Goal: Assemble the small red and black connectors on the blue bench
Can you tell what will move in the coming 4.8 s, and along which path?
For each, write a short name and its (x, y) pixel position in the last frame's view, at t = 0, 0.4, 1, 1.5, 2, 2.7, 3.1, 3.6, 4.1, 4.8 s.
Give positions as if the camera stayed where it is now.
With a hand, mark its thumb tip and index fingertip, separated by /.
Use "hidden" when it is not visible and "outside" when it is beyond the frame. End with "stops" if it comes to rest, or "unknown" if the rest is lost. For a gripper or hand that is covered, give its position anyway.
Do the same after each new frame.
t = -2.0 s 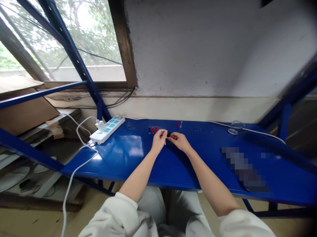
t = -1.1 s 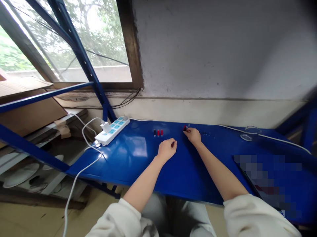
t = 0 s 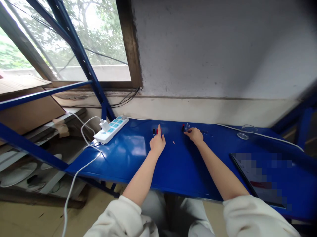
red connector: (161, 131) (160, 132) (177, 137) (174, 137) (174, 139) (185, 132) stops
red connector: (157, 131) (157, 131) (157, 131) (157, 131) (157, 131) (157, 131) (157, 131) (157, 131) (164, 132) (175, 134)
clear plastic sleeve: hidden hidden (181, 138) (179, 132) (176, 139) (184, 133) (187, 131) stops
left hand: (163, 136)/(158, 126) (163, 134)/(164, 131) (174, 135)/(173, 135) (171, 133)/(171, 135) (172, 134)/(174, 136) (172, 140)/(174, 142) (173, 141)/(175, 143) (173, 141)/(175, 140) (161, 136)/(156, 127) (172, 134)/(172, 133)
right hand: (185, 132)/(188, 132) (177, 137)/(177, 136) (182, 133)/(180, 141) (185, 132)/(183, 137) (173, 141)/(173, 142) (184, 133)/(185, 134) (183, 133)/(184, 134) (185, 134)/(188, 137) (182, 136)/(184, 139) (181, 132)/(179, 140)

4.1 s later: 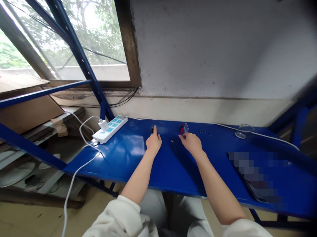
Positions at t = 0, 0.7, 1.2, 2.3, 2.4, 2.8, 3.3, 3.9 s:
red connector: (162, 132) (173, 134) (168, 132) (178, 134) (180, 134) stops
clear plastic sleeve: hidden (177, 134) (174, 134) (188, 136) (187, 136) stops
left hand: (159, 135)/(155, 127) (171, 133)/(171, 132) (165, 130)/(167, 132) (180, 137)/(178, 137) (181, 136)/(180, 136) (182, 136)/(181, 136) (179, 135)/(176, 128) (158, 131)/(149, 128)
right hand: (180, 135)/(183, 138) (179, 131)/(178, 139) (176, 136)/(175, 134) (188, 139)/(188, 139) (187, 138)/(188, 138) (187, 138)/(188, 138) (187, 139)/(190, 139) (178, 139)/(181, 145)

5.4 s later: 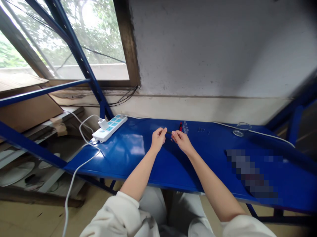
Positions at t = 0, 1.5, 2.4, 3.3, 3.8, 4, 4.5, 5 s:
black connector: (165, 132) (171, 130) (180, 136) (162, 128) (162, 129) (163, 129) (166, 132) (167, 134)
clear plastic sleeve: (172, 133) (187, 133) (187, 137) (172, 127) (169, 131) (170, 131) (170, 134) (171, 134)
left hand: (167, 129)/(164, 136) (175, 131)/(174, 131) (180, 138)/(181, 134) (160, 128)/(160, 128) (160, 129)/(160, 128) (161, 129)/(161, 129) (164, 130)/(164, 130) (166, 131)/(166, 131)
right hand: (174, 132)/(174, 138) (186, 135)/(185, 135) (187, 140)/(187, 140) (176, 130)/(176, 131) (173, 134)/(172, 135) (173, 134)/(172, 134) (172, 135)/(171, 135) (171, 136)/(171, 136)

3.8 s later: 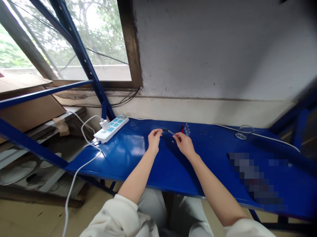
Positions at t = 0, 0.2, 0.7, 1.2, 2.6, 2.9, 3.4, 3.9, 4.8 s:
red connector: (182, 134) (182, 134) (182, 134) (182, 134) (182, 134) (182, 134) (181, 135) (181, 135) (174, 134)
black connector: (164, 130) (165, 131) (168, 134) (168, 135) (155, 133) stops
clear plastic sleeve: (188, 133) (188, 133) (188, 133) (188, 133) (188, 133) (188, 133) (188, 133) (188, 135) (179, 138)
left hand: (162, 130)/(162, 130) (162, 131)/(162, 131) (166, 132)/(166, 132) (168, 132)/(168, 132) (156, 136)/(155, 136) (157, 136)/(154, 135) (179, 142)/(183, 130) (179, 135)/(181, 135) (172, 135)/(172, 132)
right hand: (175, 136)/(174, 137) (175, 136)/(174, 136) (173, 137)/(173, 136) (173, 138)/(173, 138) (191, 129)/(190, 128) (191, 140)/(193, 139) (187, 139)/(189, 138) (187, 138)/(189, 137) (180, 140)/(181, 141)

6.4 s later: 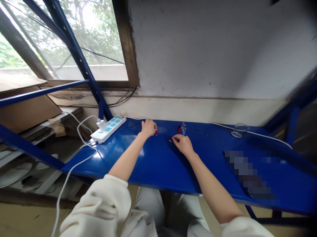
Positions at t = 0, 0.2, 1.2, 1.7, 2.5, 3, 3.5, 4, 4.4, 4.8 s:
red connector: (179, 130) (179, 130) (179, 130) (176, 132) (172, 134) (170, 132) (170, 132) (174, 130) (174, 132) (169, 133)
clear plastic sleeve: (184, 130) (184, 130) (184, 130) (184, 130) (180, 131) (177, 131) (177, 132) (179, 133) (177, 135) hidden
left hand: (156, 129)/(156, 130) (155, 130)/(156, 130) (165, 125)/(166, 122) (176, 135)/(181, 129) (169, 134)/(168, 135) (167, 134)/(166, 134) (168, 133)/(167, 135) (172, 135)/(172, 129) (171, 136)/(175, 129) (158, 130)/(161, 127)
right hand: (174, 138)/(172, 140) (174, 138)/(173, 140) (183, 138)/(183, 137) (182, 138)/(182, 134) (179, 139)/(181, 135) (182, 130)/(182, 131) (183, 130)/(182, 132) (180, 132)/(180, 132) (175, 136)/(173, 133) (168, 136)/(168, 136)

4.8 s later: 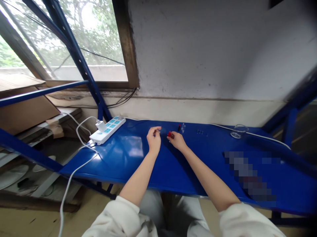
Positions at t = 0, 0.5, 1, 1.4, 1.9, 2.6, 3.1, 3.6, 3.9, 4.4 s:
black connector: (179, 129) (179, 129) (179, 129) (179, 129) (179, 130) (178, 131) (170, 140) (169, 138) (166, 136) (169, 133)
red connector: (169, 134) (162, 133) stops
clear plastic sleeve: (183, 129) (183, 129) (183, 129) (183, 129) (183, 129) (183, 129) (183, 129) (181, 130) (179, 131) (178, 133)
left hand: (158, 131)/(161, 128) (152, 131)/(153, 128) (152, 132)/(154, 129) (169, 135)/(174, 132) (178, 135)/(181, 125) (177, 131)/(178, 131) (175, 139)/(174, 139) (173, 137)/(171, 138) (169, 135)/(167, 135) (169, 134)/(167, 135)
right hand: (168, 137)/(168, 137) (161, 136)/(162, 136) (159, 136)/(160, 136) (177, 135)/(178, 135) (182, 137)/(182, 134) (180, 137)/(181, 133) (179, 136)/(181, 131) (178, 138)/(177, 137) (182, 133)/(181, 132) (183, 129)/(183, 132)

